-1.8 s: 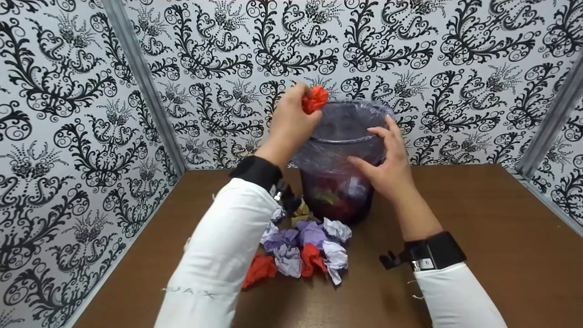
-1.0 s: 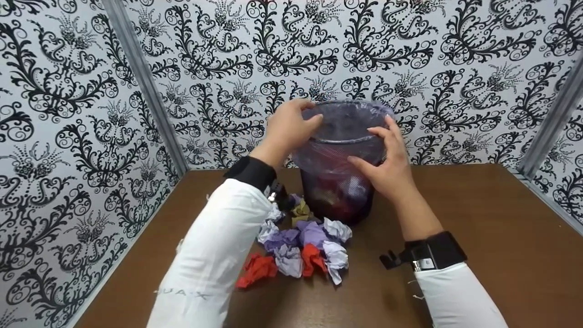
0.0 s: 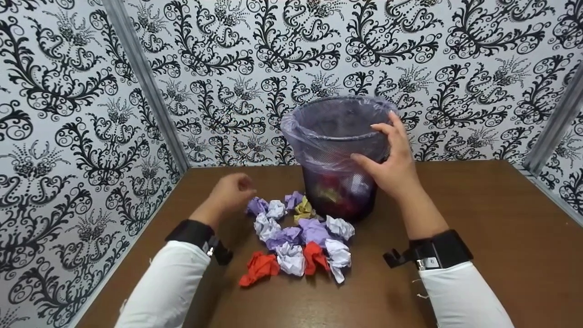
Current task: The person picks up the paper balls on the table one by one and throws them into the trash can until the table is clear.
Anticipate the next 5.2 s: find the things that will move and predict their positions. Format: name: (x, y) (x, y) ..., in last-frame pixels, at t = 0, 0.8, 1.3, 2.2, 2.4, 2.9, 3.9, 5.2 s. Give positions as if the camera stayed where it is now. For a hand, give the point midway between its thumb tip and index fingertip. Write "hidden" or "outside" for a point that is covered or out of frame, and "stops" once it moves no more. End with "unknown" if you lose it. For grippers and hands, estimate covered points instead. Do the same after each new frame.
purple crumpled paper ball: (257, 206) (258, 208) (249, 213) (265, 151) (275, 124) (319, 91) hidden hidden
left hand: (255, 190) (258, 213) (249, 217) (269, 156) (283, 129) (322, 100) (319, 113) (265, 223)

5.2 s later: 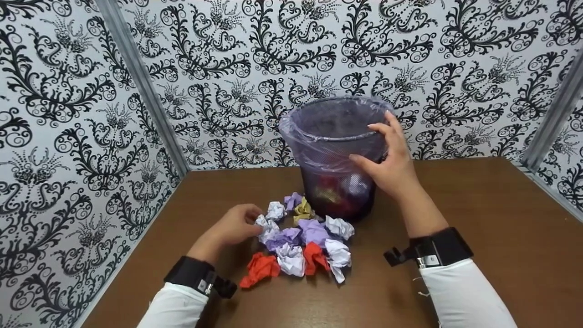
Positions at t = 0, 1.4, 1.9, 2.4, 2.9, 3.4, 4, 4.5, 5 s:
white crumpled paper ball: (267, 228) (286, 108) (325, 103) (332, 110) hidden hidden hidden hidden hidden
left hand: (265, 225) (281, 113) (320, 106) (329, 112) (328, 110) (285, 111) (268, 188) (275, 213) (270, 216)

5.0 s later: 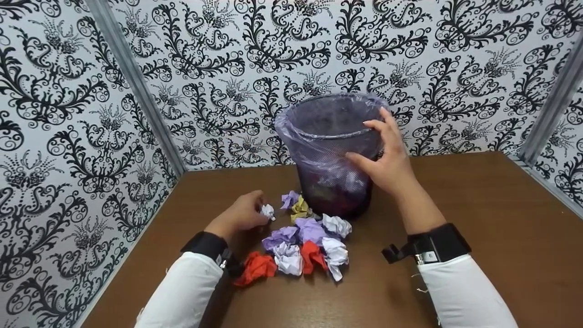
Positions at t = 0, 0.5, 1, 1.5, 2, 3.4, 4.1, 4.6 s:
small white crumpled paper ball: (267, 212) (266, 208) (260, 147) (293, 98) (327, 107) hidden hidden hidden
left hand: (267, 215) (265, 211) (265, 152) (297, 103) (331, 112) (336, 117) (329, 114) (288, 151)

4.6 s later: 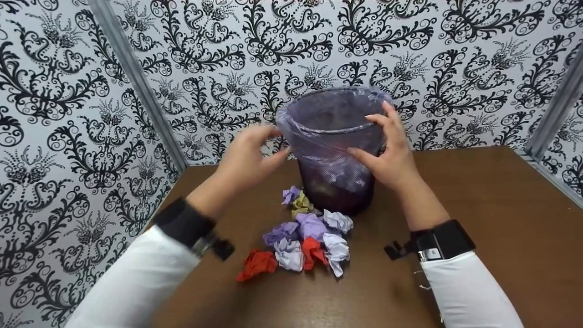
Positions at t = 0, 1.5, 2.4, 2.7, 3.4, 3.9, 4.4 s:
red crumpled paper ball: (258, 264) (257, 262) (273, 160) (280, 103) (312, 91) (324, 102) (332, 112)
left hand: (288, 146) (259, 268) (277, 167) (287, 110) (316, 100) (327, 109) (332, 111)

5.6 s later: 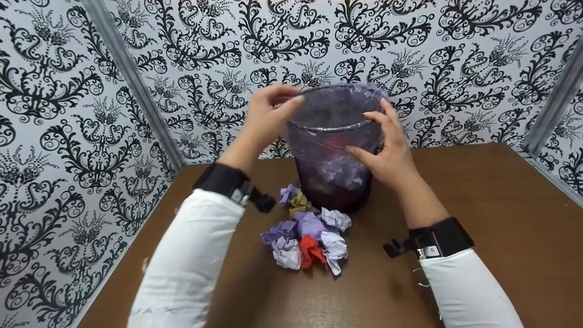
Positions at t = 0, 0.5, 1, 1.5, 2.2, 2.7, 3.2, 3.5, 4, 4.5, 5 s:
small purple crumpled paper ball: (288, 193) (288, 193) (289, 191) (285, 198) (266, 201) (254, 144) (287, 88) (312, 87) (324, 101) (325, 105) (330, 107)
left hand: (304, 100) (276, 171) (291, 193) (286, 204) (269, 204) (262, 149) (290, 93) (316, 91) (327, 105) (329, 107) (337, 107)

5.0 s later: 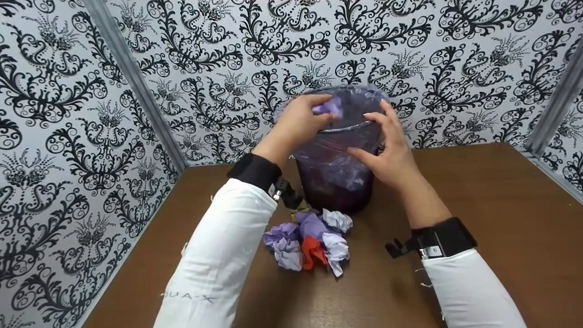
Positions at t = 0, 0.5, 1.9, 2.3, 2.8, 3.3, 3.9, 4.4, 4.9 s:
purple crumpled paper ball: (281, 234) (281, 234) (281, 234) (285, 233) (284, 232) (272, 208) (259, 183) (272, 111) (311, 96)
yellow crumpled paper ball: (302, 208) (302, 208) (302, 208) (302, 208) (302, 208) (290, 199) (275, 213) stops
left hand: (337, 108) (335, 104) (285, 226) (285, 236) (283, 233) (271, 213) (260, 188) (276, 120) (312, 107)

